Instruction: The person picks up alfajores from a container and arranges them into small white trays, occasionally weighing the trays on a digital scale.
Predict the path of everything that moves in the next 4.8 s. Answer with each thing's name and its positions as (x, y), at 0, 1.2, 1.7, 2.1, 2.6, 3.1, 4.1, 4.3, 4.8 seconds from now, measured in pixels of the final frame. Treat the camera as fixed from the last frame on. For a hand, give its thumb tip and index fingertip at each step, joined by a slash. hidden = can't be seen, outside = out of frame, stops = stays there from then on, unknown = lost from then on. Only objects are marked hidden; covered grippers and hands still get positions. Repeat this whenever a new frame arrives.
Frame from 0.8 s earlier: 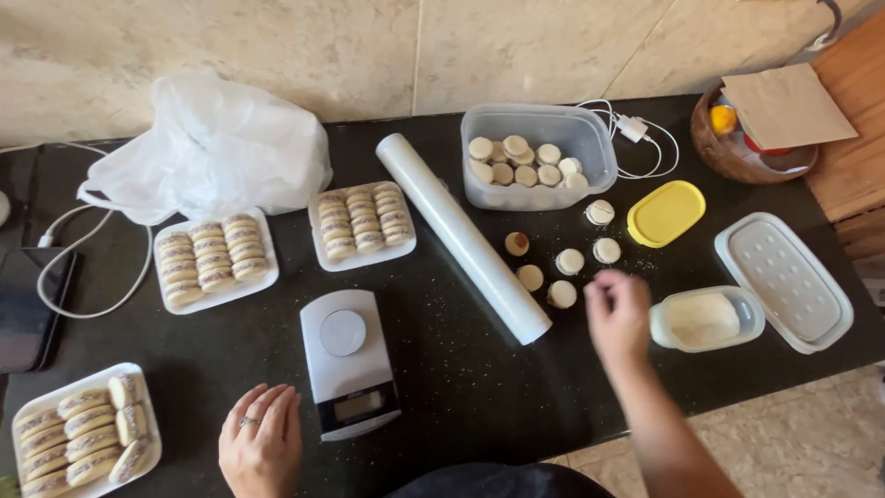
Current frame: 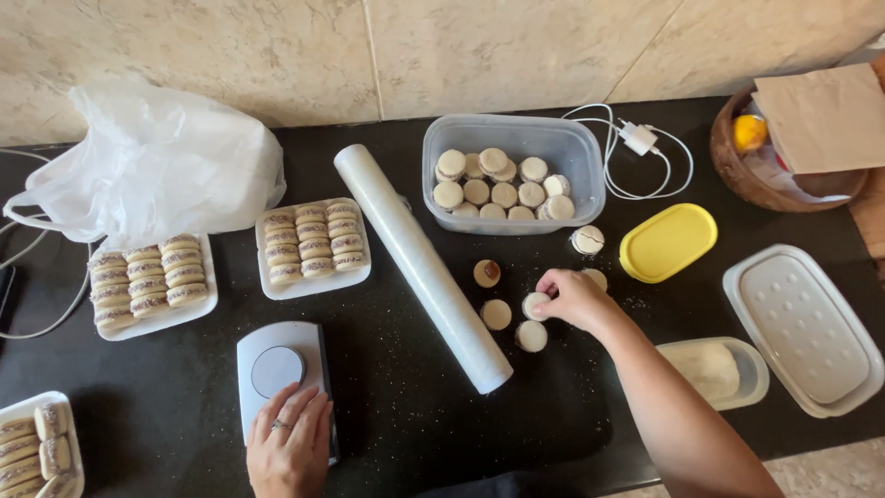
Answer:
round white alfajor: (535, 306) (536, 307) (551, 304) (502, 193) stops
alfajor with cracked top: (588, 239) (588, 239) (588, 239) (588, 239) (588, 239) (584, 238) (611, 159) (503, 171) (485, 175)
left hand: (324, 400)/(325, 397) (398, 369)/(387, 350) (509, 282)/(495, 253) (498, 311)/(494, 286) (500, 313)/(508, 284) (532, 250)/(531, 222) (549, 329)/(537, 299) (551, 343)/(532, 317) (537, 350)/(536, 328)
right hand: (535, 312)/(540, 293) (535, 305)/(551, 285) (541, 309)/(550, 290) (499, 195)/(511, 172) (611, 184)/(631, 168) (582, 245)/(587, 226) (609, 171)/(614, 138) (504, 180)/(512, 151) (490, 182)/(499, 155)

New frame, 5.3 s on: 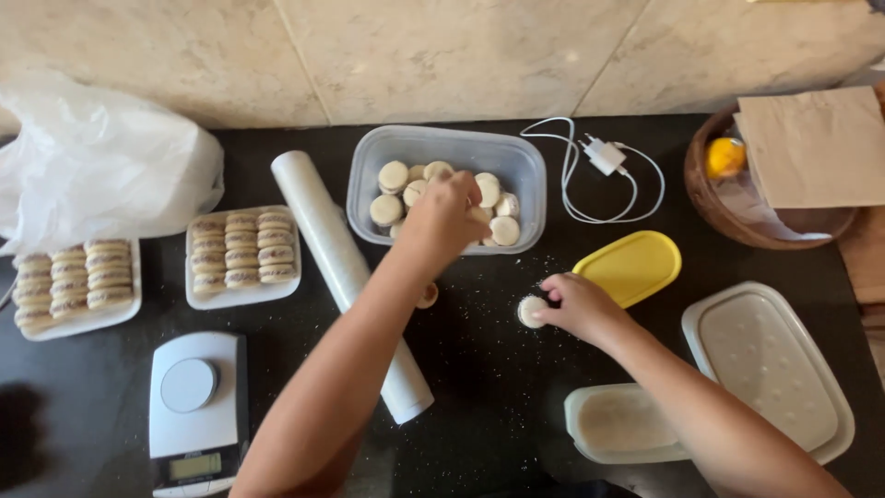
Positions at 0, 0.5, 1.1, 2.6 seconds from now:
round white alfajor: (532, 311) (540, 313) (458, 187) hidden
large gray dimpled container lid: (767, 368) (767, 368) (767, 368) (447, 176)
left hand: (480, 237)/(473, 210) (456, 205)/(462, 205) (362, 292)/(375, 285) (353, 189)/(343, 163)
right hand: (535, 315)/(547, 290) (537, 322)/(542, 291) (560, 182)/(562, 157) (538, 159)/(540, 149)

